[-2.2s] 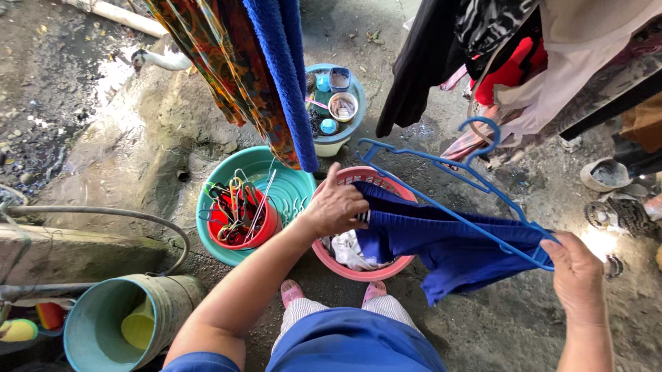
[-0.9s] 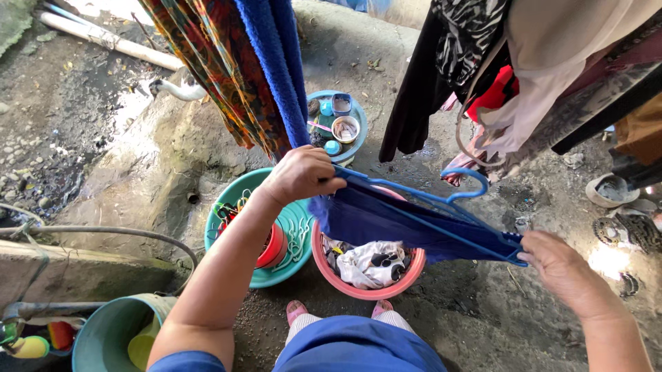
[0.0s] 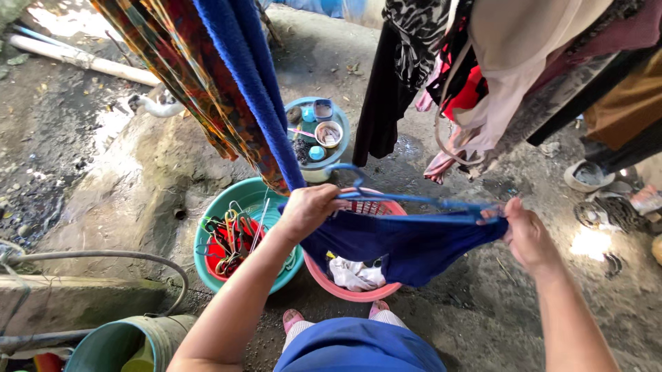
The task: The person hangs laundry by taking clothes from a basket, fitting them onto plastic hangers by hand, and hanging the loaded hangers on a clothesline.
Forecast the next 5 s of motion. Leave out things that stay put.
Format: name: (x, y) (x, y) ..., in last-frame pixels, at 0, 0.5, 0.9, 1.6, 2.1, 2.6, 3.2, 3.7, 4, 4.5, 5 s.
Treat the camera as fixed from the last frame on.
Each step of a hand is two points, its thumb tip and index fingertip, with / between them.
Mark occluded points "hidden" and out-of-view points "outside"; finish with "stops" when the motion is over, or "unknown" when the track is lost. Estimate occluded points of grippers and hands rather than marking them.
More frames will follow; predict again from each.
blue shorts with white stripes: (398, 240) (384, 233) (385, 249) (423, 236) (450, 216) (474, 228) (466, 223) (467, 235) (460, 236) (470, 240) (448, 240)
blue plastic hanger: (388, 202) (377, 185) (380, 187) (417, 202) (469, 156) (490, 166) (501, 163) (477, 175) (490, 177) (482, 181) (469, 179)
left hand: (347, 205)/(336, 198) (334, 195)/(321, 194) (328, 193)/(318, 192) (388, 211)/(391, 200) (380, 138)/(384, 107) (410, 135)/(411, 122) (369, 138)/(373, 121) (392, 155)/(396, 146) (394, 156)/(394, 146) (388, 151)/(384, 136) (396, 161)/(394, 147)
right hand: (510, 203)/(481, 218) (466, 235)/(470, 226) (481, 275)/(478, 267) (473, 237)/(472, 229) (578, 212)/(576, 217) (600, 226)/(604, 220) (608, 221)/(611, 222) (593, 235)/(598, 229) (605, 241)/(612, 244) (604, 241)/(614, 239) (571, 242)/(577, 233)

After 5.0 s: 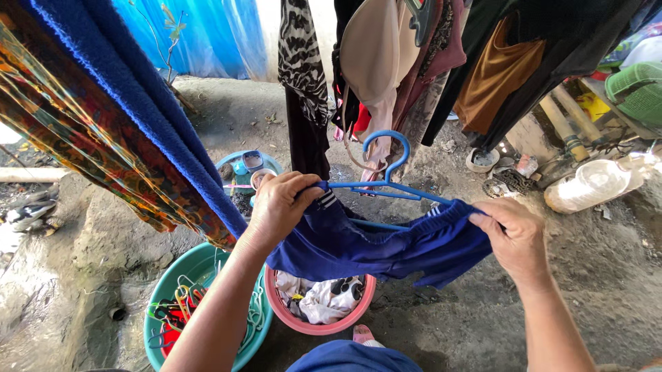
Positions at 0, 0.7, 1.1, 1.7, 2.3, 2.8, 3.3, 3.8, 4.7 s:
blue shorts with white stripes: (383, 246) (390, 248) (385, 248) (400, 246) (408, 249) (495, 197) (598, 44) outside outside
blue plastic hanger: (383, 190) (384, 189) (383, 188) (403, 192) (430, 180) (556, 88) outside outside outside
left hand: (321, 192)/(315, 180) (319, 189)/(313, 180) (317, 187)/(312, 177) (315, 188)/(321, 181) (340, 178)/(339, 167) (431, 82)/(427, 70) outside outside outside
right hand: (470, 217)/(471, 209) (465, 219)/(464, 218) (466, 219)/(467, 215) (481, 218)/(497, 214) (524, 216)/(548, 207) outside unknown

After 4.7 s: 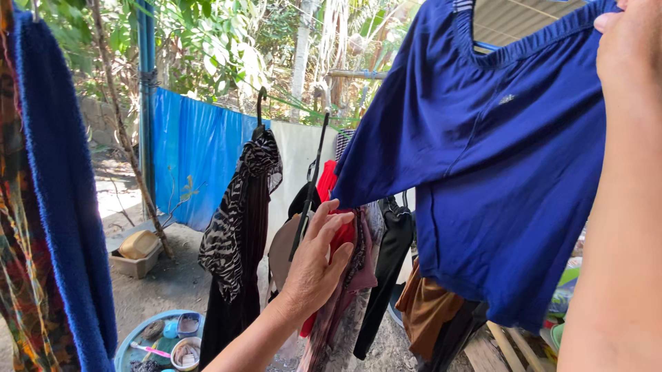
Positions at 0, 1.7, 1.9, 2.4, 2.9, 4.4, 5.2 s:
blue shorts with white stripes: (486, 145) (396, 234) (396, 234) hidden hidden hidden hidden
left hand: (349, 246)/(350, 215) outside outside outside outside outside outside
right hand: (599, 24)/(615, 19) outside/(442, 371) outside outside outside outside outside

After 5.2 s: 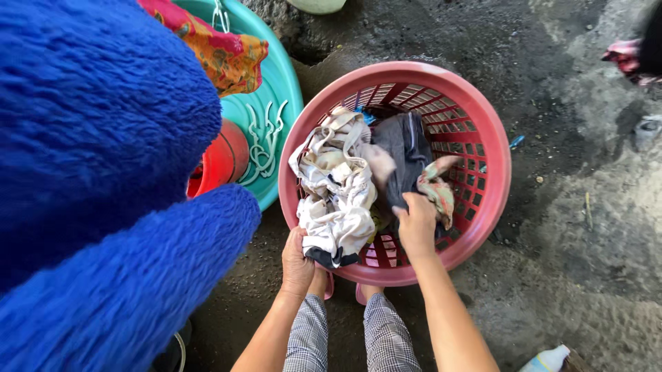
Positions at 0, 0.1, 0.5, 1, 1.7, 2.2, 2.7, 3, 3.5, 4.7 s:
dark gray shorts: (403, 155) (405, 170) (442, 205) (394, 218) (424, 270) (397, 262) (414, 295) (439, 317) (350, 217) (371, 206)
white garment with black trim: (336, 222) (338, 223) (341, 204) (330, 194) stops
left hand: (312, 240)/(311, 234) (316, 241)/(316, 231) (343, 245)/(324, 218) (401, 206)/(393, 178) outside/(430, 329) (465, 349)/(462, 328) outside outside (176, 254)/(175, 250) (132, 169)/(131, 159)
right hand: (397, 209)/(405, 197) (401, 215)/(411, 200) (487, 264)/(494, 229) (417, 287)/(420, 275) (468, 286)/(463, 241) (496, 300)/(477, 272) (485, 295)/(486, 281) (514, 347)/(518, 336) (354, 249)/(370, 232) (338, 262)/(351, 250)

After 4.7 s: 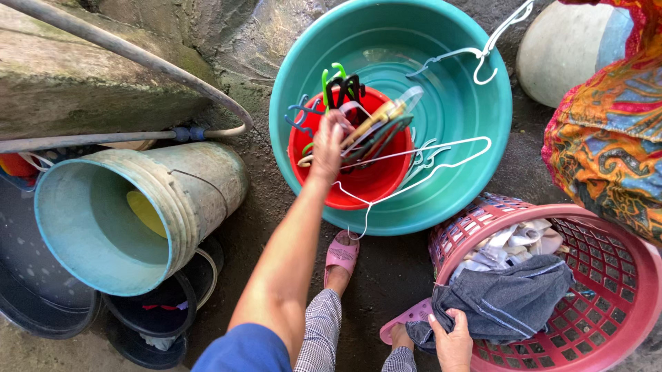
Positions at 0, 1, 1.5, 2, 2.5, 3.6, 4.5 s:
dark gray shorts: (502, 298) (502, 297) (497, 295) (501, 291) (522, 351) outside outside
green plastic hanger: (333, 79) (333, 85) (323, 110) (264, 143) outside outside outside
left hand: (337, 125)/(342, 115) (329, 116)/(322, 95) (314, 117)/(314, 115) (244, 133)/(254, 135) (405, 367)/(428, 355) outside outside
right hand: (431, 317)/(447, 313) (432, 315)/(448, 313) (432, 314)/(447, 308) (445, 320)/(461, 314) outside outside outside

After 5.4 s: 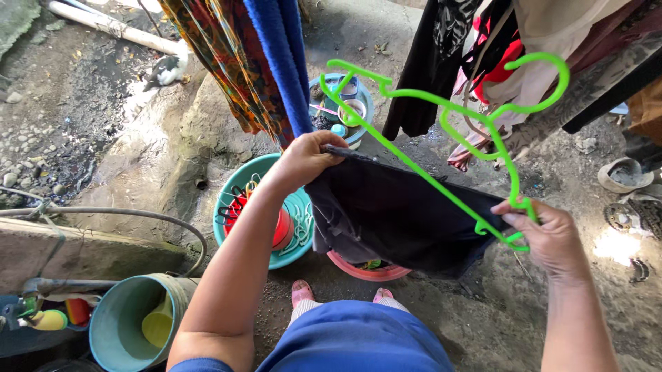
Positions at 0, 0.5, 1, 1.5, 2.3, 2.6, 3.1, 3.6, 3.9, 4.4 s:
dark gray shorts: (398, 217) (407, 214) (413, 221) (409, 229) (352, 197) (351, 201) (363, 201) (399, 180) (397, 170) (394, 213)
green plastic hanger: (455, 139) (495, 109) (498, 111) (484, 162) (437, 207) (461, 221) (426, 207) (521, 145) (535, 105) (431, 127)
left hand: (343, 157)/(346, 151) (344, 159)/(353, 164) (340, 166)/(345, 156) (362, 157)/(371, 153) (346, 143)/(351, 131) (341, 152)/(350, 129) (396, 162)/(400, 140) (429, 119)/(427, 90) (418, 111)/(407, 80) (343, 147)/(335, 125)
right hand: (508, 217)/(503, 210) (537, 217)/(535, 207) (532, 224)/(532, 215) (555, 237)/(544, 242) (503, 276)/(500, 267) (534, 286)/(524, 279) (477, 268)/(477, 259) (558, 222)/(562, 215) (444, 237)/(461, 227) (498, 213)/(491, 207)

